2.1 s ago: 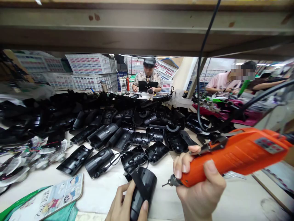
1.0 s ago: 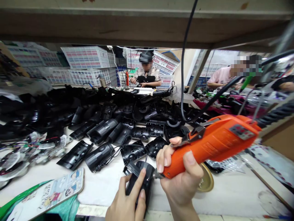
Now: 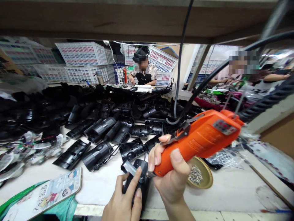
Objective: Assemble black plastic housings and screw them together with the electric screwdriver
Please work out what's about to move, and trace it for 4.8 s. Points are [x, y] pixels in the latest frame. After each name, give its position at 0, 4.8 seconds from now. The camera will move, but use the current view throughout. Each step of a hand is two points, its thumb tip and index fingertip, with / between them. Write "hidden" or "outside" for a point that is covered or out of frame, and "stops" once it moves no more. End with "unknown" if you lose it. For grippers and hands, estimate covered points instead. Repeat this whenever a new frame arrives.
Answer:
orange electric screwdriver: [195, 141] [185, 102]

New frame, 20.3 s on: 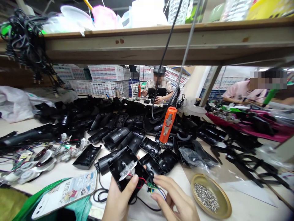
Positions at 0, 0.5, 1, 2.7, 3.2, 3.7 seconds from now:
clear faceted round lens: hidden hidden [123, 157] [123, 189] [121, 159] [127, 147]
black housing half with LED board and wires: [127, 170] [126, 174] [128, 176] [124, 192] [128, 170] [134, 160]
left hand: [136, 172]/[126, 158] [137, 176]/[122, 160] [136, 179]/[125, 160] [139, 181]/[100, 171] [143, 171]/[111, 156] [148, 164]/[120, 148]
right hand: [156, 193]/[152, 186] [152, 193]/[144, 192] [143, 194]/[135, 195] [147, 183]/[138, 176] [153, 177]/[144, 173] [155, 170]/[146, 164]

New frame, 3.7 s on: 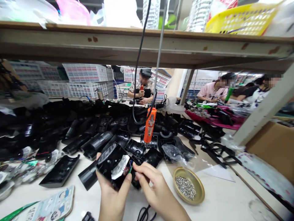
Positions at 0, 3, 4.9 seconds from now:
left hand: [130, 167]/[99, 156] [133, 161]/[98, 155] unknown

